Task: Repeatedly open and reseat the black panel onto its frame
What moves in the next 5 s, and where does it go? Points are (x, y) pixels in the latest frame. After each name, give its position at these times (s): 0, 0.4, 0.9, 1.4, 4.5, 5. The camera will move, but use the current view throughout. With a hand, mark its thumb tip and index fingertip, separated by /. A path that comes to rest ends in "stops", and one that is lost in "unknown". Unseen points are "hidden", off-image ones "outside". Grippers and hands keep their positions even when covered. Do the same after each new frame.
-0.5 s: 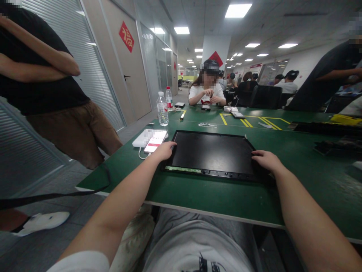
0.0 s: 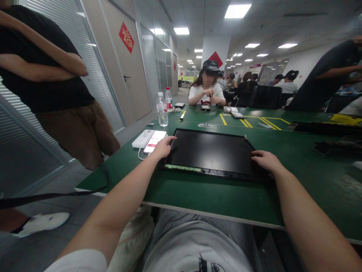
flat black display panel: (212, 151) (212, 151) (211, 149) (212, 149) (294, 149) (286, 148)
left hand: (170, 148)/(177, 139) (174, 146)/(174, 136) (177, 141)/(174, 135) (178, 145)/(178, 138) (186, 157)/(187, 150) (186, 157)/(187, 150)
right hand: (252, 157)/(251, 154) (252, 158)/(251, 154) (253, 157)/(251, 154) (254, 158)/(251, 154) (311, 161)/(317, 162) (284, 159)/(296, 158)

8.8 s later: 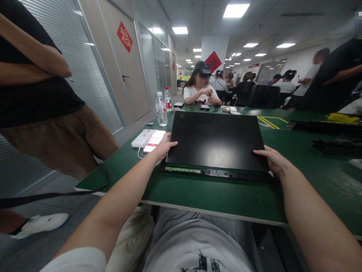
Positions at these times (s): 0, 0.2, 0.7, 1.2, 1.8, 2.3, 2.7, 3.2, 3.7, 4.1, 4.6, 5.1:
flat black display panel: (217, 141) (217, 141) (216, 143) (216, 143) (216, 145) (216, 144) (215, 145) (215, 145) (214, 146) stops

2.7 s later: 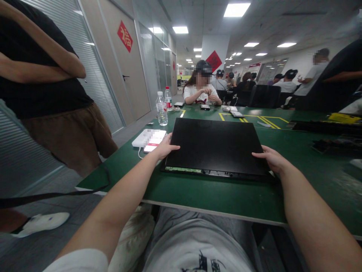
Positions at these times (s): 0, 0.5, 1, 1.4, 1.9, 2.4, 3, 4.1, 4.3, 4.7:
flat black display panel: (216, 144) (216, 144) (215, 146) (214, 146) (215, 146) (213, 147) (207, 142) (209, 146) stops
left hand: (181, 149)/(179, 134) (181, 149)/(179, 135) (181, 149)/(180, 136) (181, 149)/(180, 136) (181, 149)/(180, 135) (181, 148)/(179, 137) (174, 136)/(171, 130) (174, 142)/(177, 134) (172, 141)/(175, 133) (175, 142)/(175, 134)
right hand: (250, 156)/(250, 148) (250, 156)/(249, 148) (248, 155)/(250, 147) (249, 155)/(252, 146) (251, 154)/(253, 146) (254, 151)/(249, 145) (256, 148)/(255, 140) (256, 147)/(255, 144) stops

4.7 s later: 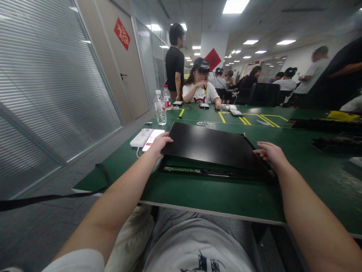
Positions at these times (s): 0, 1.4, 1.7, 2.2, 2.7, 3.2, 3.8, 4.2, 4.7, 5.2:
left hand: (173, 142)/(173, 134) (177, 145)/(176, 139) stops
right hand: (256, 145)/(255, 144) (255, 147)/(254, 147) (254, 148)/(254, 148) stops

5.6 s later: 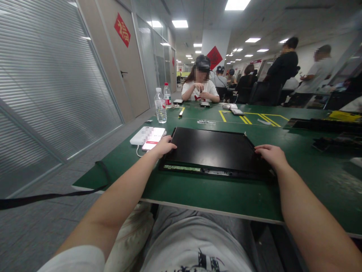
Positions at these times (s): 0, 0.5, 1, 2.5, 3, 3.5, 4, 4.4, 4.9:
left hand: (177, 148)/(176, 144) (177, 150)/(175, 144) (176, 150)/(175, 145) (173, 146)/(174, 146) (175, 147)/(176, 145) (182, 162)/(189, 152) (175, 165)/(186, 153) (176, 164)/(186, 154) (178, 162)/(185, 155)

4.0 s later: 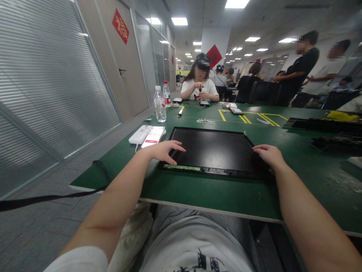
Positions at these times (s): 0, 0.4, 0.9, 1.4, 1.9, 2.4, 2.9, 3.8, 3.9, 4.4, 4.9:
left hand: (175, 165)/(186, 152) (176, 163)/(186, 153) (178, 161)/(185, 155) (170, 147)/(179, 140) (169, 147)/(180, 143) (169, 147)/(178, 145) (169, 146)/(177, 140) (174, 140)/(175, 131) (177, 139)/(174, 131) (179, 142)/(173, 133) (180, 143)/(178, 134)

